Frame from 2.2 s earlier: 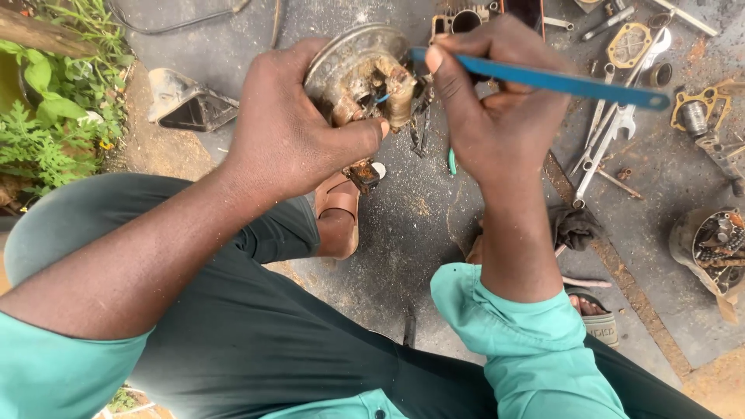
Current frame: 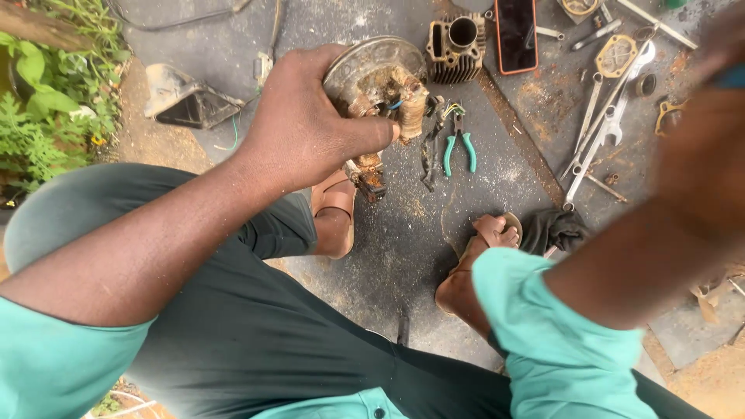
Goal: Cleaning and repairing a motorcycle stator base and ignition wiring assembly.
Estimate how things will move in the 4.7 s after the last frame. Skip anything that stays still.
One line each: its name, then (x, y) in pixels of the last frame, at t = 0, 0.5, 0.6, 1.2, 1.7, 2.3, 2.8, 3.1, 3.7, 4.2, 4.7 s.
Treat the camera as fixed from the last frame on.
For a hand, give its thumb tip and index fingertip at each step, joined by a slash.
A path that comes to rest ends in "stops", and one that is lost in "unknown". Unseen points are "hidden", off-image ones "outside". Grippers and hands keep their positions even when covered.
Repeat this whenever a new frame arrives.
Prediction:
round stator plate with coils and wiring: (377, 90) (373, 81) (377, 84) (377, 98) (375, 96) (375, 94) (378, 88) (380, 84) (353, 54) (357, 55) (366, 66)
blue hacksaw blade: hidden (595, 43) (576, 72) (525, 127) (497, 135) (480, 160) (525, 112) (535, 113) (606, 65) (563, 81) (559, 71)
left hand: (386, 131)/(382, 86) (384, 126)/(375, 81) (388, 134)/(382, 83) (391, 148)/(384, 97) (385, 144)/(379, 91) (388, 145)/(380, 97) (389, 140)/(384, 76) (390, 137)/(389, 73) (344, 91)/(347, 28) (367, 108)/(356, 39) (371, 128)/(373, 40)

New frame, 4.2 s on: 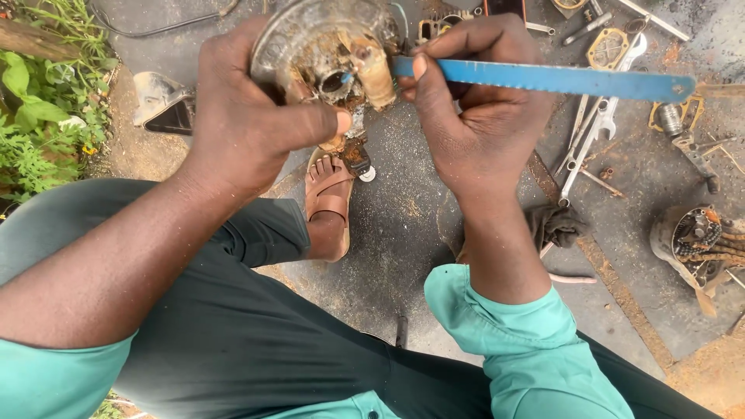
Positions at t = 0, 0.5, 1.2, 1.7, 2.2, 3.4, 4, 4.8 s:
round stator plate with coils and wiring: (332, 61) (341, 72) (353, 108) (353, 98) (352, 103) (350, 100) (354, 103) (347, 85)
blue hacksaw blade: (541, 78) (537, 68) (524, 105) (488, 158) (567, 42) (476, 131) (493, 84) (505, 46)
left hand: (345, 115)/(330, 44) (351, 134)/(345, 46) (356, 157)/(374, 51) (356, 151)/(369, 49) (354, 160)/(378, 61) (370, 154)/(370, 98) (362, 149)/(359, 108) (346, 132)/(351, 78)
right hand: (420, 56)/(439, 51) (436, 52)/(451, 54) (424, 78)/(442, 74) (409, 89)/(413, 92) (459, 47)/(471, 36) (373, 91)/(389, 88) (385, 77)/(401, 73) (409, 63)/(423, 65)

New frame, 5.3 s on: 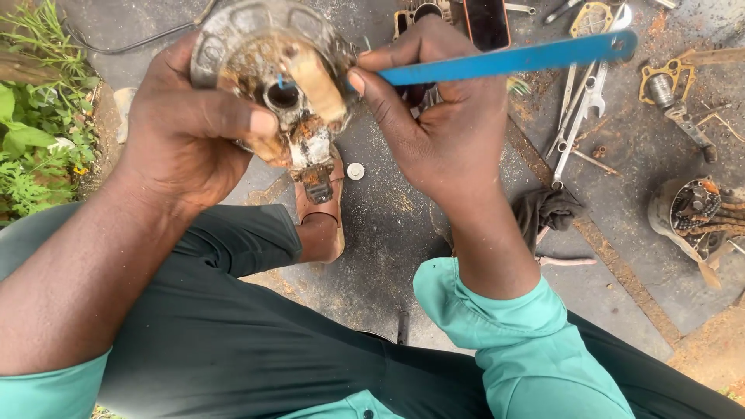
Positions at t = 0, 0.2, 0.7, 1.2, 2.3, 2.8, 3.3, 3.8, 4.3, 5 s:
round stator plate with coils and wiring: (277, 79) (272, 63) (261, 69) (263, 73) (250, 76) (247, 74) (258, 77) (251, 73) (256, 72) (249, 74)
blue hacksaw blade: (495, 63) (462, 66) (440, 98) (435, 116) (437, 122) (423, 130) (428, 123) (414, 127) (425, 114) (424, 98)
left hand: (265, 119)/(271, 51) (239, 78)/(249, 37) (228, 70)/(226, 35) (228, 67)/(232, 39) (188, 49)/(244, 18) (192, 42)/(230, 17) (200, 54)/(238, 25) (195, 51)/(192, 68) (198, 55)/(190, 82) (196, 55)/(200, 34)
right hand: (353, 71)/(375, 73) (346, 78)/(362, 77) (346, 89)/(354, 84) (363, 77)/(361, 73) (344, 83)/(338, 72) (343, 89)/(334, 74) (344, 81)/(337, 68) (334, 84)/(328, 74) (341, 82)/(334, 69) (337, 78)/(326, 61)

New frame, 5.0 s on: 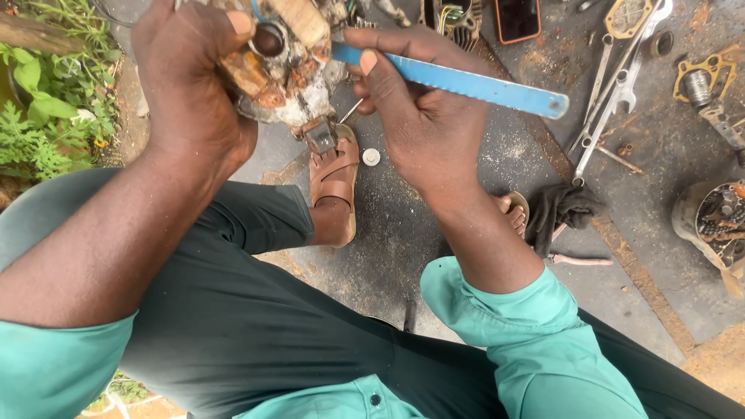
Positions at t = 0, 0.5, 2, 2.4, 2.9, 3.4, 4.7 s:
round stator plate with coils and wiring: (277, 49) (276, 51) (310, 65) (303, 58) (289, 55) (391, 31) (484, 117)
blue hacksaw blade: (449, 79) (445, 78) (523, 78) (476, 50) hidden hidden outside
left hand: (228, 27)/(232, 7) (226, 32)/(235, 10) (305, 66)/(303, 32) (316, 84)/(301, 31) (310, 88)/(285, 30) (376, 21)/outside (467, 106)/(527, 63)
right hand: (364, 56)/(353, 38) (364, 56)/(350, 39) (463, 0)/outside (423, 10)/(414, 22) outside/(390, 19) unknown

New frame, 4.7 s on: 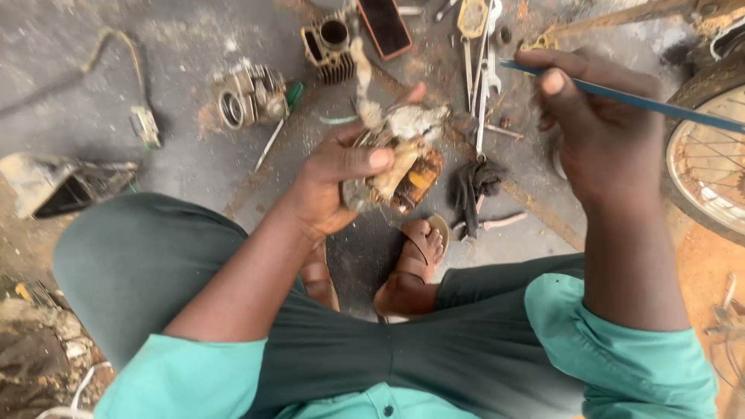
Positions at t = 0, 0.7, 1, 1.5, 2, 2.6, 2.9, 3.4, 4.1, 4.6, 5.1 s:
round stator plate with coils and wiring: (398, 161) (416, 184) (416, 186) (418, 182) (416, 175) (396, 198) (399, 200) (396, 204) (394, 199) stops
blue hacksaw blade: (629, 99) (520, 168) (552, 200) (541, 174) (520, 158) (497, 169) (487, 183) (475, 208) (489, 198) (488, 195) (501, 188)
left hand: (383, 163)/(417, 106) (401, 186)/(431, 162) (404, 188)/(438, 150) (403, 183)/(429, 158) (408, 185)/(422, 147) (398, 196)/(409, 152) (397, 197)/(407, 153) (390, 200)/(405, 166) (395, 194)/(408, 152) (400, 196)/(413, 146) (393, 191)/(410, 153)
right hand: (539, 84)/(530, 61) (459, 158)/(470, 154) (461, 166)/(473, 162) (455, 155)/(468, 154) (445, 150)/(456, 144) (429, 174)/(435, 168) (426, 180)/(435, 176) (427, 186)/(434, 185) (430, 185)/(437, 182) (430, 187)/(438, 181) (433, 182)/(438, 174)

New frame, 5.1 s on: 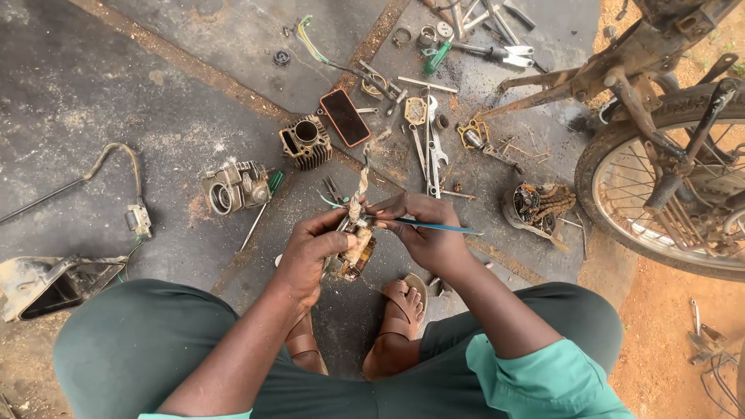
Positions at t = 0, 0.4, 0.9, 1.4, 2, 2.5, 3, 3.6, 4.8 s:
round stator plate with coils and wiring: (353, 244) (353, 237) (359, 237) (362, 233) (339, 211) (343, 209) (344, 208) (342, 213) (332, 215)
blue hacksaw blade: (433, 226) (431, 227) (459, 227) (469, 221) (457, 192) (460, 224) (430, 216) (456, 193) (409, 228)
left hand: (350, 240)/(361, 208) (348, 237)/(360, 205) (351, 246)/(364, 199) (352, 249)/(372, 205) (305, 188)/(359, 176) (311, 206)/(358, 166) (314, 206)/(351, 165) (330, 217)/(344, 173) (327, 214)/(327, 175)
right hand: (380, 228)/(382, 221) (379, 223)/(382, 216) (385, 221)/(395, 221) (396, 221)/(402, 220) (398, 191)/(400, 187) (400, 192)/(413, 197) (385, 195)/(397, 203) (401, 186)/(415, 189) (363, 197)/(376, 200)

